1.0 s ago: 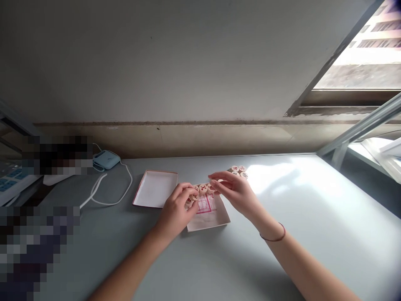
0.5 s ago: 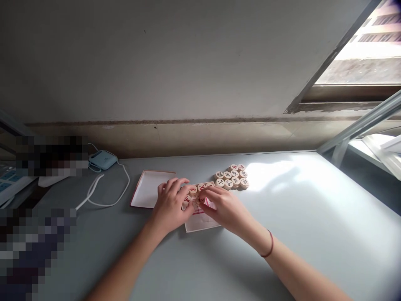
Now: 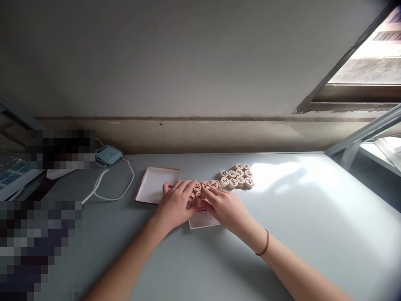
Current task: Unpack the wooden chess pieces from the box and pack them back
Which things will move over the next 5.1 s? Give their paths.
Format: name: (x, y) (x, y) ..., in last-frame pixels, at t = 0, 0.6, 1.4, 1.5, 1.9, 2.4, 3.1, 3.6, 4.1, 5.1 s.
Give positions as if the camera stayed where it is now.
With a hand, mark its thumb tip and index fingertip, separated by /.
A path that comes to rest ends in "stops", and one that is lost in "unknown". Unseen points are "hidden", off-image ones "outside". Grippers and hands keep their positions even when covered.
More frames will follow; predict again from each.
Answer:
round wooden chess piece with red character: (239, 167) (238, 166) (220, 169) (209, 184) (216, 186) (226, 181) (208, 194) stops
round wooden chess piece with red character: (246, 167) (246, 167) (246, 167) (246, 167) (246, 167) (246, 167) (246, 167) (247, 168) (219, 186) (217, 194)
left hand: (195, 198)/(199, 183) (203, 198)/(204, 181) (209, 195)/(209, 175) (209, 192)/(213, 176) (206, 192)/(211, 187) (211, 200)/(210, 202) (202, 199)/(201, 183) (202, 200)/(200, 184) (215, 197)/(218, 181) (199, 200)/(199, 183)
right hand: (205, 199)/(206, 202) (235, 162)/(233, 162) (218, 170)/(216, 166) (209, 182)/(206, 179) (217, 185)/(214, 182) (224, 185)/(223, 179) (209, 198)/(208, 198) (244, 165)/(249, 172) (218, 186)/(217, 185) (221, 201)/(214, 198)

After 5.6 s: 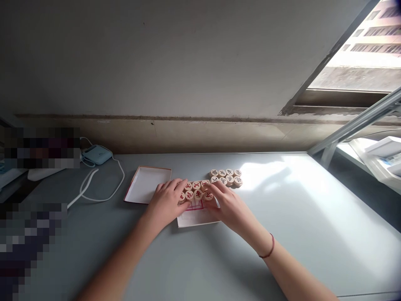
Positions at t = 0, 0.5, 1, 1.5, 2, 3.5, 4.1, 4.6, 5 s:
round wooden chess piece with black character: (214, 173) (214, 173) (213, 173) (198, 191) (203, 196) (181, 203) stops
round wooden chess piece with black character: (222, 173) (222, 173) (222, 173) (222, 173) (222, 173) (221, 173) (197, 193) (205, 194) (191, 202)
left hand: (186, 199)/(190, 182) (185, 198)/(189, 182) (185, 194)/(188, 180) (183, 201)/(191, 193) (182, 211)/(183, 213) (175, 194)/(180, 198) (190, 200)/(196, 191) (190, 208)/(189, 211) (177, 203)/(181, 200)
right hand: (212, 200)/(204, 192) (212, 182)/(213, 180) (213, 171)/(213, 173) (199, 189)/(199, 186) (203, 196)/(197, 192) (219, 174)/(219, 173) (198, 193)/(196, 185) (205, 198)/(200, 192) (192, 208)/(192, 211)

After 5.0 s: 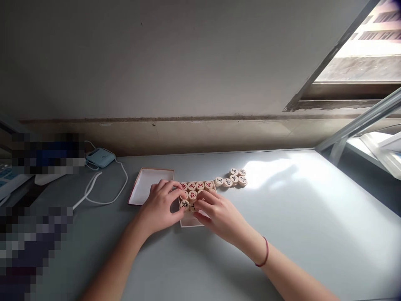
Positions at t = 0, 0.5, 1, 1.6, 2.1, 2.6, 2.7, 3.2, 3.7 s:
round wooden chess piece with black character: (234, 171) (233, 171) (229, 168) (221, 184) (217, 192) (209, 204) (209, 205) (205, 203) hidden
round wooden chess piece with black character: (242, 171) (242, 171) (242, 171) (242, 171) (242, 171) (242, 171) (242, 171) (237, 172) (233, 172)
left hand: (181, 205)/(184, 202) (188, 207)/(186, 201) (195, 197)/(197, 192) (210, 207)/(212, 203) (210, 209)/(207, 211) (198, 210)/(198, 189) (196, 211)/(196, 185) (198, 210)/(196, 185) (207, 202)/(207, 178)
right hand: (196, 210)/(196, 213) (228, 170)/(229, 169) (224, 169)/(223, 167) (220, 183)/(216, 180) (217, 195)/(212, 190) (213, 208)/(210, 211) (215, 208)/(212, 211) (228, 181)/(229, 182) (229, 173)/(230, 177)

